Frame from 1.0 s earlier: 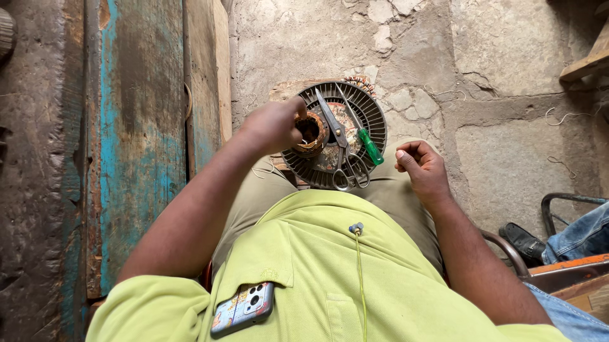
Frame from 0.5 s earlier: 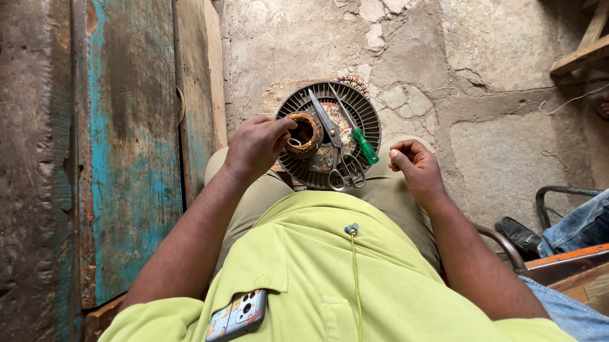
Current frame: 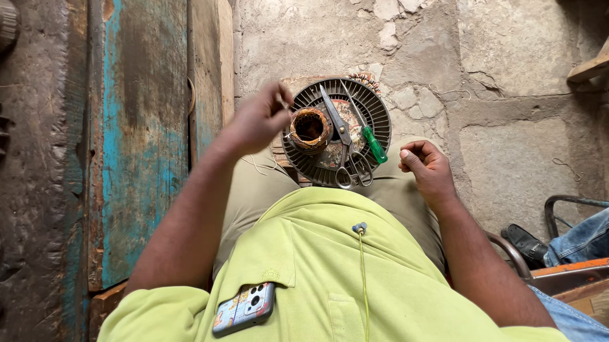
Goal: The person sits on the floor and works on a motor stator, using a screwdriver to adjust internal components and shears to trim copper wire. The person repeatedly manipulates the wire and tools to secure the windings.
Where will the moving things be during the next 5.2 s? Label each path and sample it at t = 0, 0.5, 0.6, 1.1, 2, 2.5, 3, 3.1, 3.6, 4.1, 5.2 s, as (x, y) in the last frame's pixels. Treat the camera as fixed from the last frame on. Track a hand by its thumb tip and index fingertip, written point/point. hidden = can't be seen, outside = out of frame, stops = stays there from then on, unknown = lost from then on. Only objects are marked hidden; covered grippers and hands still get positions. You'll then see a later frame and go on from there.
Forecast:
short white binding string: (286, 107) (299, 131) (299, 132) (298, 130) (297, 133) (293, 132) (294, 130) (291, 130) (292, 131) (295, 134) (292, 142)
loose piece of white string: hidden hidden hidden hidden hidden hidden hidden hidden hidden (450, 170) (497, 115)
left hand: (290, 114)/(289, 106) (287, 133)/(286, 110) (289, 135)/(290, 114) (288, 134)/(290, 115) (285, 133)/(282, 115) (280, 132)/(278, 111) (287, 135)/(287, 116) (283, 136)/(284, 117) (286, 137)/(287, 118) (289, 141)/(285, 140) (284, 138)/(280, 149)
right hand: (405, 153)/(404, 151) (406, 153)/(405, 152) (404, 154)/(403, 152) (404, 153)/(403, 153) (401, 154)/(401, 153) (401, 154)/(400, 153) (400, 154)/(399, 152) (400, 154)/(399, 152) (407, 152)/(407, 149) (485, 149)/(491, 145) (506, 113)/(512, 105)

